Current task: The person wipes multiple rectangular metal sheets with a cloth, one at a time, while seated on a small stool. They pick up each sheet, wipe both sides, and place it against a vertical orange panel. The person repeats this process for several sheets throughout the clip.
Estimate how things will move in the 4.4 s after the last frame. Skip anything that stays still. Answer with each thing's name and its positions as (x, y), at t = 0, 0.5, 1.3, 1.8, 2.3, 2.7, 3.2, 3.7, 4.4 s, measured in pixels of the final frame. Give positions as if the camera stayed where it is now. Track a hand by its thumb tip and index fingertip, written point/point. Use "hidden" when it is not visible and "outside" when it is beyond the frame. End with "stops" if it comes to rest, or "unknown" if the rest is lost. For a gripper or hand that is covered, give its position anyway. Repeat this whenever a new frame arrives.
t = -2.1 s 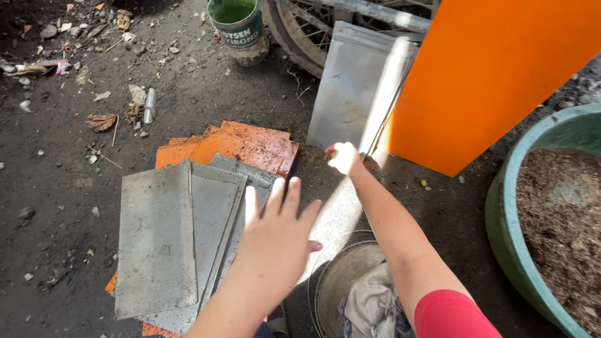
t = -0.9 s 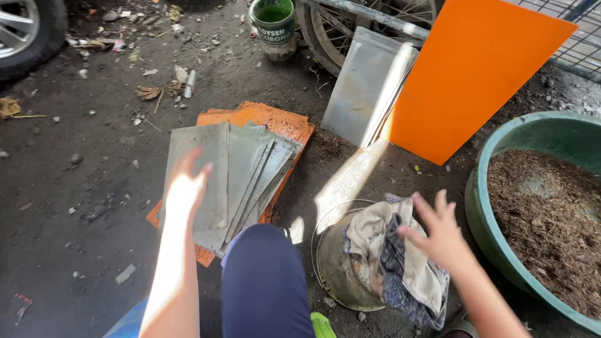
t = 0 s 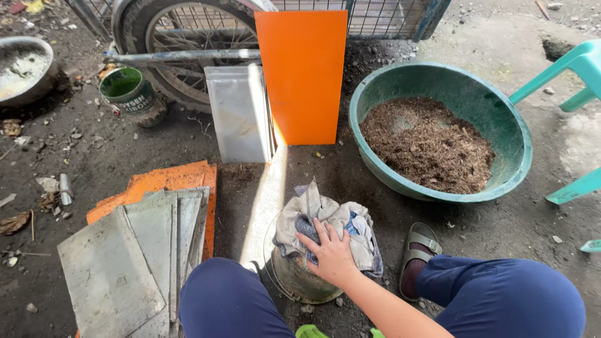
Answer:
rectangular gray metal sheet: (108, 274) (94, 277) (255, 204) (302, 250) (319, 237) (316, 235) (316, 238) (312, 247) (312, 247)
bunched beige and blue cloth: (327, 230) (326, 228) (447, 155) (356, 222) (331, 227) (406, 199) (360, 157) (359, 186) (319, 215)
left hand: (111, 311)/(107, 320) (69, 332)/(63, 335) (158, 204)/(151, 202) (246, 241)/(246, 243) (256, 260)/(257, 265) (257, 254)/(257, 257) (256, 249)/(248, 250) (279, 234)/(275, 233) (320, 213)/(302, 202)
right hand: (309, 262)/(298, 232) (311, 260)/(299, 227) (436, 147)/(446, 112) (352, 205)/(342, 168) (288, 242)/(279, 223) (387, 183)/(384, 171) (341, 143)/(331, 123) (362, 130)/(361, 100) (359, 201)/(340, 198)

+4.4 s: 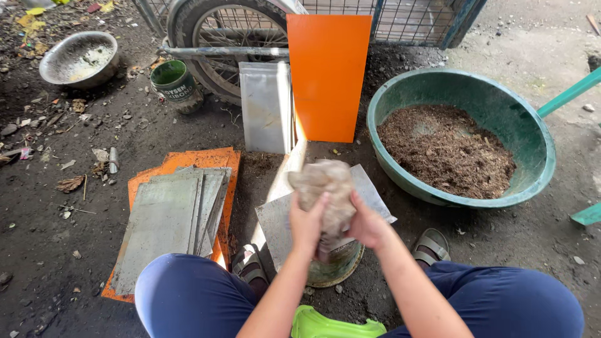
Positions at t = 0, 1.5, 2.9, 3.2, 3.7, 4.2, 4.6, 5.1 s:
rectangular gray metal sheet: (317, 218) (324, 225) (325, 223) (330, 216) (320, 221) (325, 223) (333, 226) (327, 224)
bunched beige and blue cloth: (324, 199) (376, 190) (393, 224) (318, 241) (366, 208) (367, 186) (415, 209) (412, 217)
left hand: (324, 195)/(310, 185) (277, 246)/(279, 242) (276, 241)/(278, 237) (274, 240)/(276, 236) (279, 241)/(266, 231) (279, 240)/(270, 232) (279, 237)/(258, 222) (377, 257)/(378, 223)
right hand: (365, 193)/(348, 190) (353, 182)/(365, 174) (383, 222)/(390, 210) (298, 260)/(302, 241) (340, 217)/(351, 201) (351, 180)/(355, 175) (419, 201)/(428, 192) (416, 205)/(416, 197)

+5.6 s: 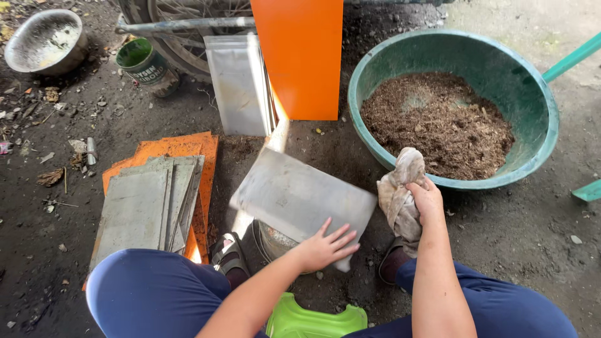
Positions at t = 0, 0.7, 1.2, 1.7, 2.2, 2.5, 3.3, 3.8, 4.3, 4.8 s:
rectangular gray metal sheet: (302, 202) (297, 201) (301, 217) (290, 218) (299, 219) (301, 214) (302, 215) (293, 205) (269, 164) (257, 183)
bunched beige and blue cloth: (402, 195) (341, 209) (339, 210) (330, 169) (362, 179) (300, 222) (282, 215) (379, 190) (401, 176) (326, 153)
left hand: (333, 256)/(357, 244) (282, 255)/(278, 247) (246, 231)/(248, 234) (249, 237)/(245, 235) (249, 231)/(242, 229) (245, 236)/(238, 230) (242, 230)/(231, 225) (247, 221)/(238, 221) (207, 168)/(209, 163) (195, 175)/(193, 167)
right hand: (406, 183)/(411, 173) (324, 228)/(316, 214) (320, 212)/(320, 192) (304, 166)/(313, 161) (346, 188)/(347, 179) (283, 242)/(273, 227) (259, 231)/(247, 213) (368, 174)/(374, 170) (407, 158)/(413, 146) (300, 160)/(302, 145)

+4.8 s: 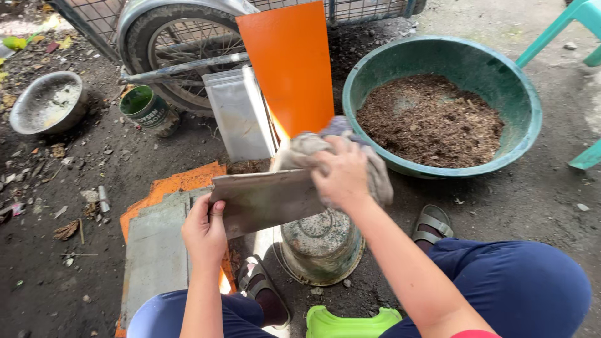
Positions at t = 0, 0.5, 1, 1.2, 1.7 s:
rectangular gray metal sheet: (279, 199) (263, 207) (311, 179) (317, 185) (318, 195)
bunched beige and blue cloth: (338, 161) (351, 189) (410, 104) (395, 110) (368, 129)
left hand: (222, 200)/(218, 194) (195, 227)/(195, 220) (267, 225)/(269, 217) (290, 229)/(286, 230) (306, 175)/(297, 165)
right hand: (316, 171)/(315, 157) (360, 178)/(354, 167) (366, 117)/(367, 99) (347, 125)/(350, 106) (313, 152)/(317, 131)

